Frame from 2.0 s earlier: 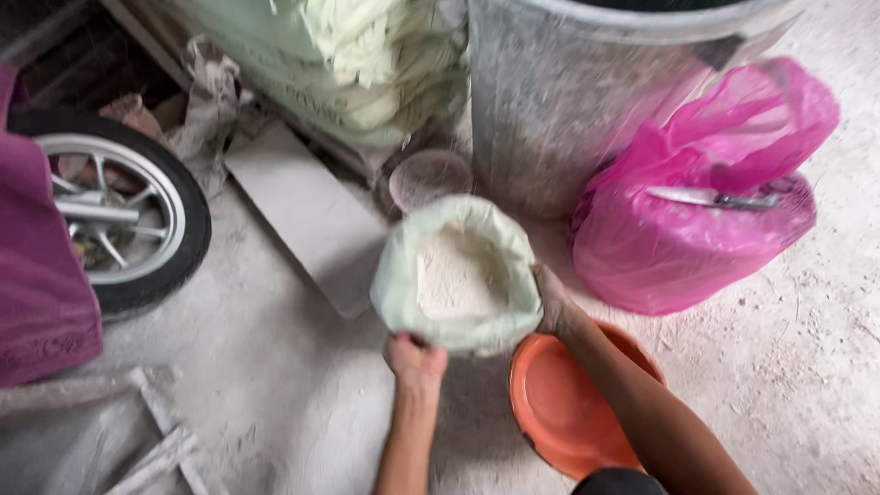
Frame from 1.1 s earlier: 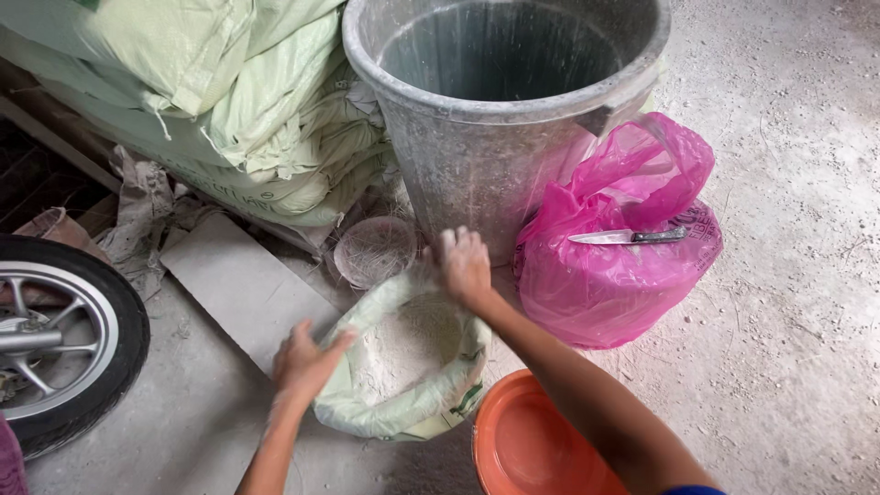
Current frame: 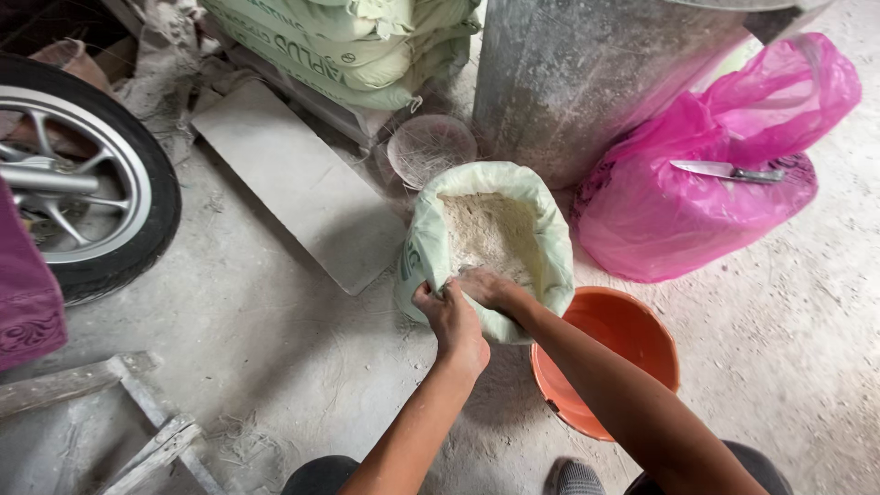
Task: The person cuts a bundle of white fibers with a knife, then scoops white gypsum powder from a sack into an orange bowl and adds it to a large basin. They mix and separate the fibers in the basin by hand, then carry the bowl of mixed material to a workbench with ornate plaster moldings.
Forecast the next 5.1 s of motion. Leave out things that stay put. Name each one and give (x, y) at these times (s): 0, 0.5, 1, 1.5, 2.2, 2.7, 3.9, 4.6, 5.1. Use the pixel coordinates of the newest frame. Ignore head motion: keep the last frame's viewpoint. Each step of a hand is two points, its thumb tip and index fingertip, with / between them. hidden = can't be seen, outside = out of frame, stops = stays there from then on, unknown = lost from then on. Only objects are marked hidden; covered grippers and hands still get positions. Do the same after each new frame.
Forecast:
left hand: (452, 284)/(434, 281) (459, 284)/(441, 282) (499, 305)/(462, 319) (494, 306)/(463, 316) (505, 309)/(497, 308) (511, 312)/(500, 312) (496, 309)/(493, 310) (496, 308)/(487, 313) (501, 318)/(490, 310)
right hand: (444, 288)/(435, 280) (478, 251)/(452, 269) (626, 264)/(573, 281) (593, 337)/(578, 342) (491, 237)/(499, 244) (495, 273)/(489, 284) (619, 288)/(586, 291) (605, 354)/(604, 361) (467, 239)/(472, 242)

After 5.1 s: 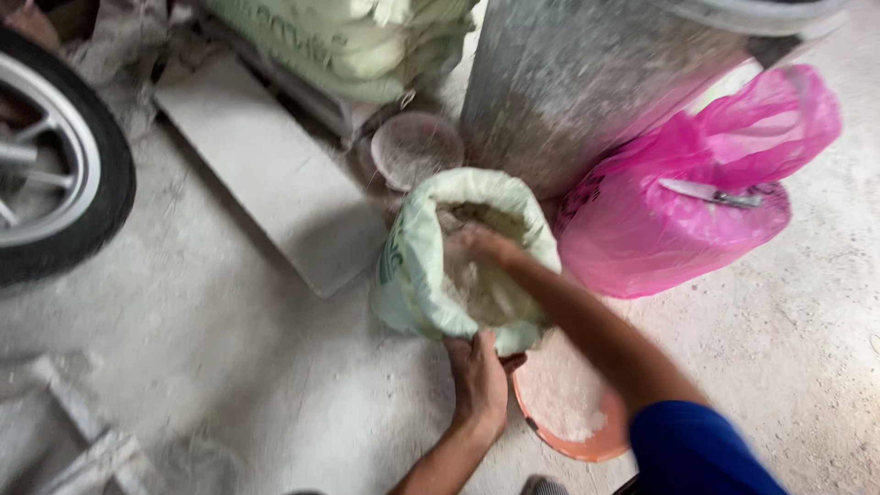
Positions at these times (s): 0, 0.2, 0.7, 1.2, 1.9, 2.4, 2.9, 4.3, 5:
right hand: (450, 244)/(455, 248) (451, 255)/(456, 257) (455, 288)/(444, 305) (479, 248)/(455, 263) (619, 312)/(573, 316) (570, 372)/(561, 384) (502, 265)/(501, 269) (497, 250)/(466, 263) (608, 338)/(574, 346)

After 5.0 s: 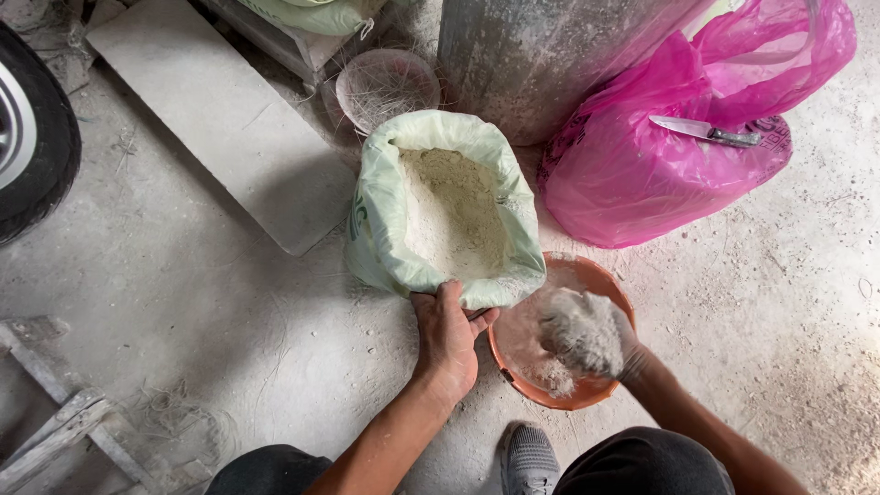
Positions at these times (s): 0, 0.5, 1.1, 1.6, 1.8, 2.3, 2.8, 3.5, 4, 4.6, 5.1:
open pale green sack of gypsum powder: (444, 209) (448, 208) (449, 206) (445, 201) (447, 198) (454, 193) stops
bundle of white fibers: hidden hidden hidden hidden hidden hidden (545, 11) (545, 11) (545, 11) (545, 11) (524, 52)
left hand: (454, 281)/(443, 276) (449, 279)/(441, 275) (444, 277)/(449, 273) (432, 310)/(432, 296) (440, 317)/(435, 318) outside (717, 343)/(694, 343) outside (662, 75)/(624, 119) outside outside
right hand: (589, 289)/(555, 298) (555, 315)/(544, 311) (554, 314)/(559, 314) (549, 309)/(543, 324) (535, 255)/(510, 281) (568, 273)/(567, 256) (771, 356)/(696, 328) outside outside (587, 6)/(590, 12) (489, 120)/(506, 125)

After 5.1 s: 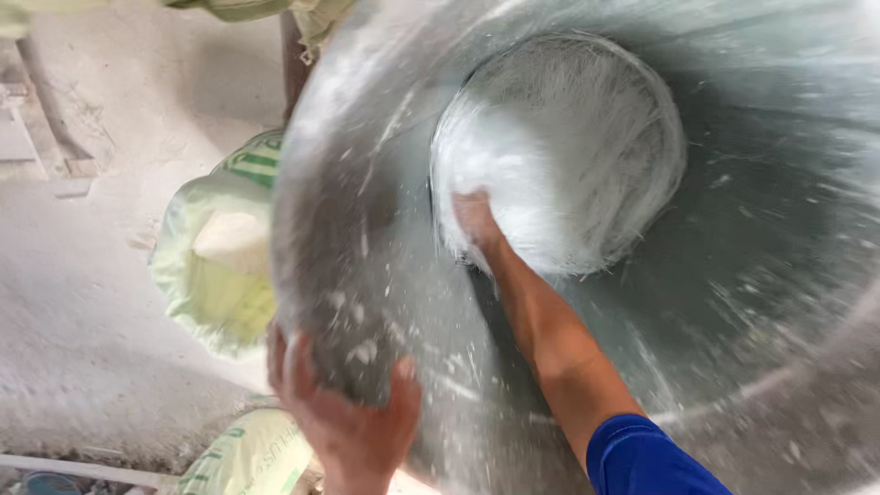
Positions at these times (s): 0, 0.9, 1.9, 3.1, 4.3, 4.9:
bundle of white fibers: (550, 158) (616, 201) (577, 192) (564, 204) (551, 163) (622, 147)
left hand: (400, 358)/(298, 335) (425, 307)/(361, 277) (436, 319)/(409, 278) (431, 314)/(411, 278) (481, 395)/(456, 348) (481, 354)/(452, 327)
right hand: (453, 175)/(458, 193) (621, 218)/(608, 173) (615, 196)/(610, 182) (631, 175)/(627, 148) (532, 218)/(520, 147) (679, 81)/(643, 78)

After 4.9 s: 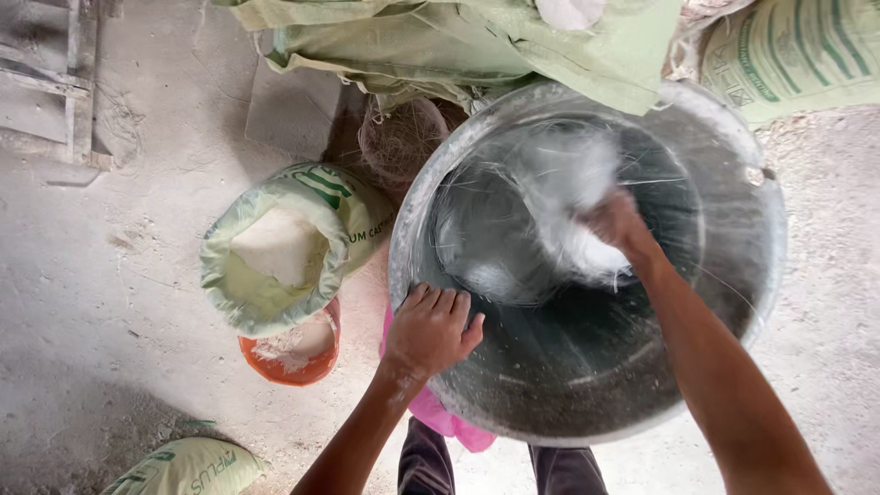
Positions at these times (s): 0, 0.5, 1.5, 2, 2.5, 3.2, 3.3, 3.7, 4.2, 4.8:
bundle of white fibers: (567, 206) (552, 239) (584, 282) (576, 298) (561, 278) (548, 262) (554, 246) (573, 262) (545, 247) (533, 236)
left hand: (478, 317)/(458, 301) (477, 311)/(457, 303) (476, 312)/(454, 300) (535, 297)/(533, 302) (564, 316)/(520, 272) (509, 268)/(495, 276) (510, 265)/(503, 271) (557, 276)/(549, 269) (472, 260)/(468, 254) (523, 262)/(510, 291)
right hand: (597, 176)/(578, 173) (560, 260)/(580, 216) (598, 313)/(639, 251) (586, 319)/(596, 269) (587, 311)/(587, 273) (601, 286)/(585, 281) (600, 284)/(581, 275) (599, 274)/(584, 266) (639, 277)/(616, 274) (579, 251)/(568, 254)

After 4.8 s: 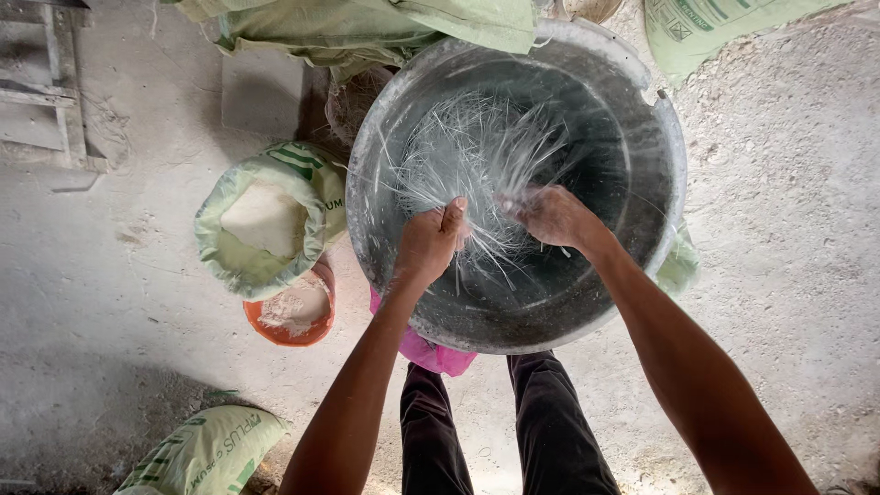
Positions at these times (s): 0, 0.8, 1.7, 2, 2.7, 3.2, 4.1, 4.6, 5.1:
bundle of white fibers: (478, 179) (470, 181) (513, 159) (506, 173) (491, 194) (498, 198) (484, 196) stops
left hand: (464, 200)/(464, 230) (472, 282)/(464, 246) (485, 252)/(469, 224) (497, 217)/(447, 185) (433, 191)/(414, 183) (491, 218)/(457, 188) (434, 215)/(405, 197) (471, 228)/(434, 205) (445, 227)/(414, 203)
right hand: (523, 189)/(516, 193) (514, 167)/(514, 166) (521, 169)/(508, 149) (504, 185)/(502, 167) (540, 187)/(546, 184) (507, 197)/(530, 167) (514, 213)/(523, 185) (504, 209)/(510, 183) (524, 211)/(522, 201)

